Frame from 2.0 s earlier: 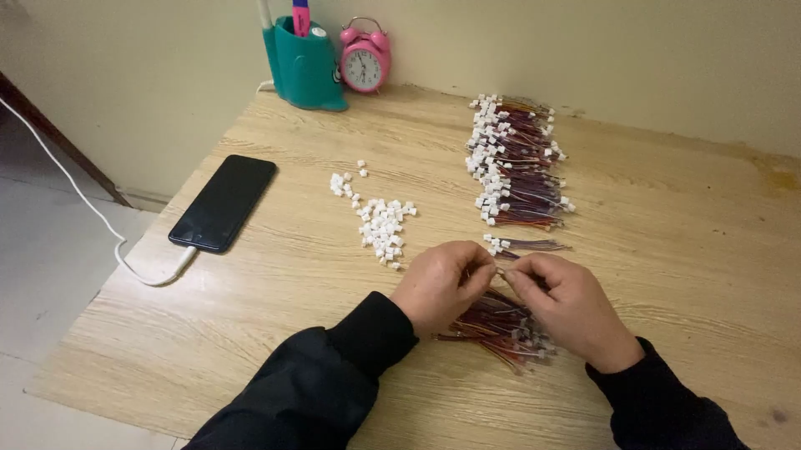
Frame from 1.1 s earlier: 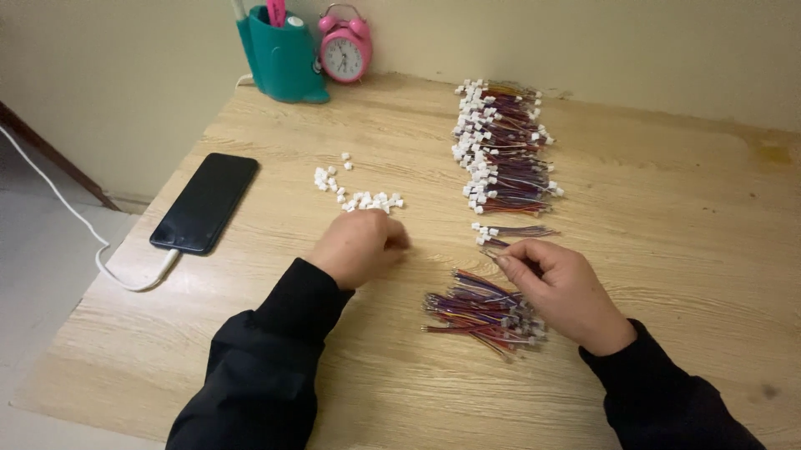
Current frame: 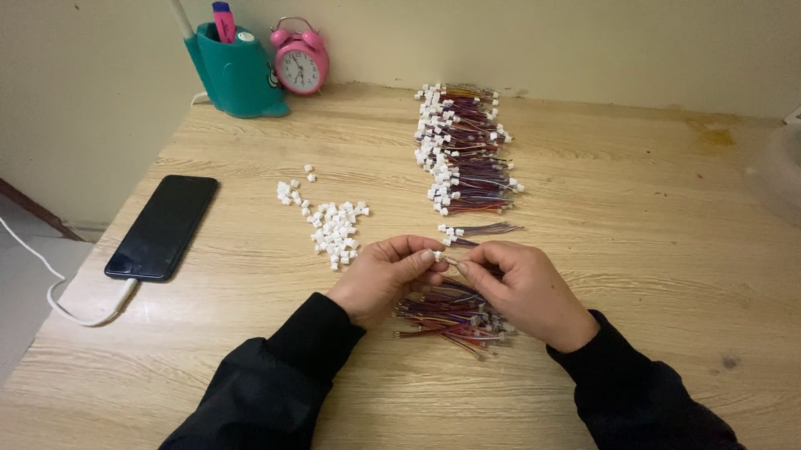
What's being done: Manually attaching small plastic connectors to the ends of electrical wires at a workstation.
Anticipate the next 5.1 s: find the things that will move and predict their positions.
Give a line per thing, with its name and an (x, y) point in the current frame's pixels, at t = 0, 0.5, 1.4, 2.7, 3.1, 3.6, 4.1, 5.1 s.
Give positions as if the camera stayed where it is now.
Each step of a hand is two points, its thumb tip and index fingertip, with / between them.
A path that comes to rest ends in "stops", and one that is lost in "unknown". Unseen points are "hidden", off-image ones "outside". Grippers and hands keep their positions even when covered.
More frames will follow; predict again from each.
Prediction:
dark purple wire pair: (454, 261) (454, 263) (452, 264) (465, 243) stops
small white plastic connector: (438, 255) (440, 258) (442, 258) (446, 239) stops
dark red wire pair: hidden hidden hidden (445, 280) (449, 269) (453, 260) (452, 263) (459, 258)
left hand: (432, 254)/(440, 248) (434, 256)/(439, 251) (439, 258)/(441, 253) (429, 277)/(426, 271) (431, 268)/(430, 263) (436, 270)/(435, 265) (446, 266)/(443, 264) (356, 242)/(349, 242)
right hand: (466, 267)/(459, 273) (465, 269)/(460, 276) (461, 266)/(451, 271) (459, 287)/(463, 280) (467, 278)/(472, 276) (472, 264)/(465, 265) (458, 264)/(448, 261) (469, 260)/(463, 261)

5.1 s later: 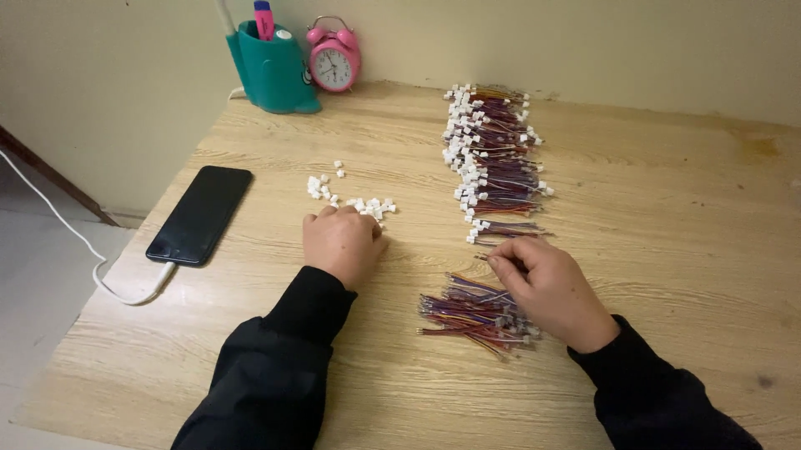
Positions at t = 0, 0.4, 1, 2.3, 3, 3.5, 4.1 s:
dark red wire pair: (486, 257) (484, 259) (482, 259) (481, 266) (481, 260) (501, 249) (505, 249)
small white plastic connector: hidden hidden (460, 262) (475, 264) (475, 261) (484, 248) (483, 246)
left hand: (382, 237)/(375, 237) (439, 241)/(435, 234) (470, 274)/(468, 257) (463, 266)/(471, 258) (467, 262)/(475, 253) (447, 256)/(457, 239) (454, 265)/(462, 255)
right hand: (495, 260)/(489, 261) (497, 262)/(486, 265) (491, 259)/(482, 265) (489, 266)/(482, 273) (489, 264)/(479, 266) (502, 251)/(500, 242) (511, 291)/(517, 286)

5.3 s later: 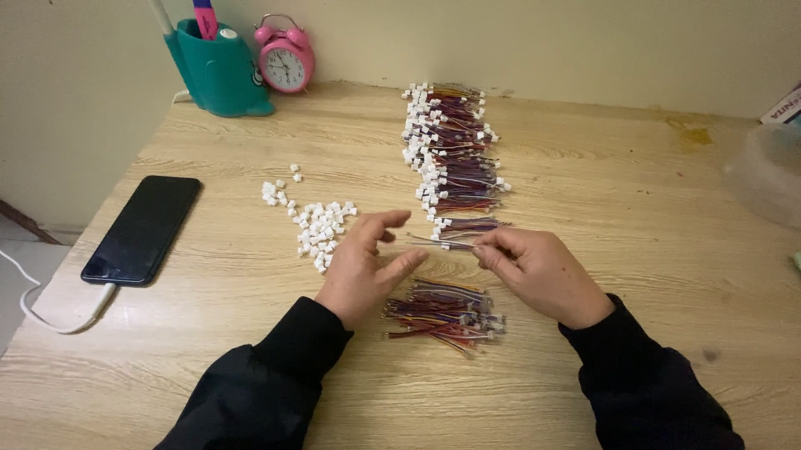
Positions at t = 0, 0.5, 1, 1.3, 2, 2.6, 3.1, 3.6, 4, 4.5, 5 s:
purple and white wire pair: (451, 244) (446, 267) (449, 252) (444, 267) stops
left hand: (424, 250)/(405, 216) (431, 266)/(433, 266) (422, 257)/(424, 259) (443, 267)/(442, 267) (353, 260)/(354, 249) (376, 257)/(375, 245) (421, 258)/(427, 250) (422, 261)/(428, 254) (424, 264)/(428, 255) (425, 262)/(429, 254) (438, 272)/(437, 266)
right hand: (480, 248)/(471, 251) (459, 270)/(453, 274) (480, 248)/(470, 228) (448, 267)/(437, 264) (456, 270)/(451, 269) (460, 264)/(453, 266) (458, 268)/(449, 270) stops

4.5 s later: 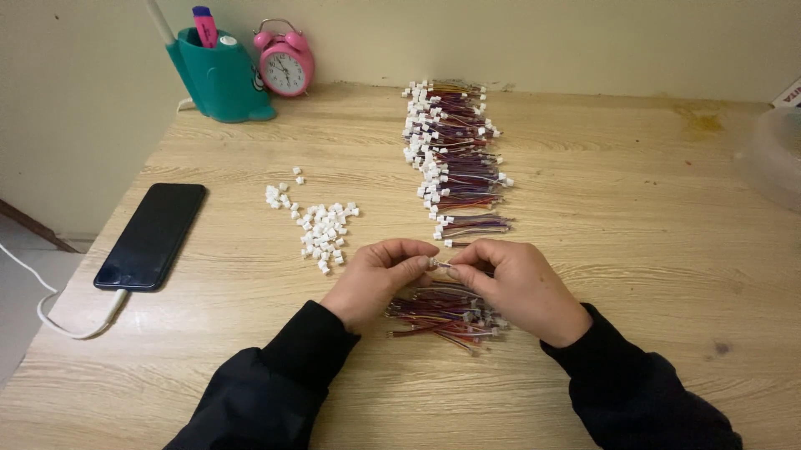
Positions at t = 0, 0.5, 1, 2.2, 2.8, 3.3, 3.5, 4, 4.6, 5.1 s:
purple and white wire pair: (446, 265) (443, 262) (443, 262) (442, 264) (443, 264) (444, 265) (444, 265) (452, 248) (458, 245) (463, 246)
small white plastic connector: (433, 262) hidden hidden (433, 260) (433, 261) (434, 263) (436, 262) (444, 244) stops
left hand: (427, 260)/(431, 252) (440, 269)/(438, 263) (437, 266)/(436, 264) (425, 259)/(431, 251) (426, 261)/(432, 252) (427, 262)/(433, 252) (428, 264)/(435, 254) (422, 252)/(426, 231) (420, 281)/(420, 273) (420, 283)/(413, 278)
right hand: (454, 267)/(450, 263) (454, 264)/(446, 262) (455, 261)/(448, 260) (454, 268)/(448, 265) (452, 268)/(450, 268) (455, 265)/(450, 268) (452, 265)/(449, 269) (453, 254)/(450, 253) (460, 249)/(459, 239) (468, 278)/(471, 274)

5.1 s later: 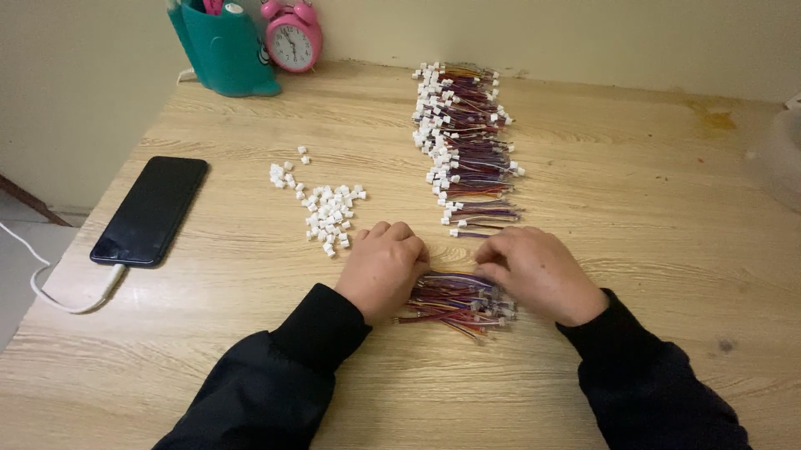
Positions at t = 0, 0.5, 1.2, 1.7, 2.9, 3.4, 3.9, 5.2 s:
orange wire pair: (453, 274) (456, 274) (465, 257) (456, 255) (460, 245) (456, 253) stops
left hand: (427, 270)/(421, 264) (427, 269)/(423, 264) (435, 253)/(432, 254) (453, 256)/(438, 261) (415, 232)/(418, 222) (436, 249)/(443, 243) (437, 254)/(444, 246) (441, 258)/(447, 251)
right hand: (478, 267)/(480, 263) (483, 281)/(496, 277) (499, 263)/(504, 257) (460, 260)/(452, 252) (473, 252)/(466, 252) (467, 251)/(460, 255) (469, 256)/(466, 257) (466, 262)/(465, 261)

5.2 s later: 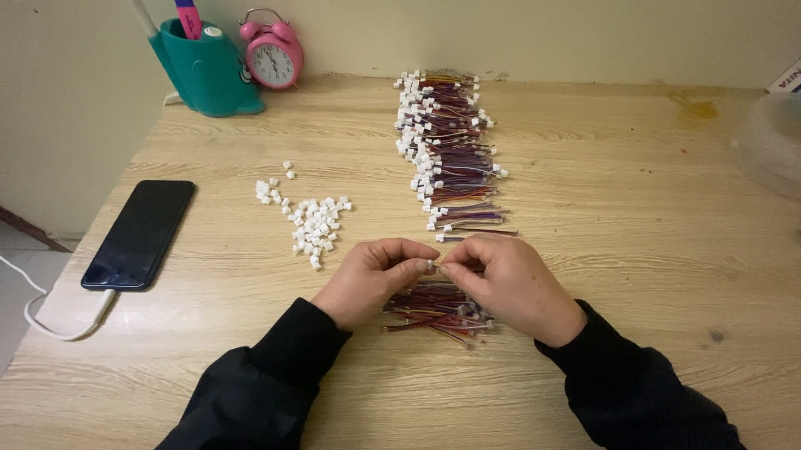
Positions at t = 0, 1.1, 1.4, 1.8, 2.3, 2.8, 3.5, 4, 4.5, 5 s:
orange wire pair: (439, 265) (462, 251) (462, 251) (462, 251) (462, 251) (462, 251) (462, 251) hidden hidden hidden
small white plastic connector: (431, 264) (439, 249) stops
purple wire pair: hidden hidden hidden (459, 291) (453, 283) (457, 265) (442, 273) (436, 269) (433, 271) (437, 260)
left hand: (426, 265)/(432, 258) (405, 252)/(413, 235) (407, 254)/(415, 242) (430, 288)/(428, 266) (429, 303)/(432, 254) (426, 270)/(428, 266) (434, 272)/(430, 267) (334, 246)/(328, 234) (353, 247)/(347, 237) (430, 262)/(427, 244)
right hand: (448, 268)/(447, 268) (447, 282)/(452, 276) (450, 288)/(460, 288) (477, 304)/(493, 300) (481, 298)/(492, 293) (489, 274)/(489, 267) (449, 268)/(438, 266) (446, 269)/(440, 270) (446, 272)/(437, 275) (449, 261)/(441, 271)

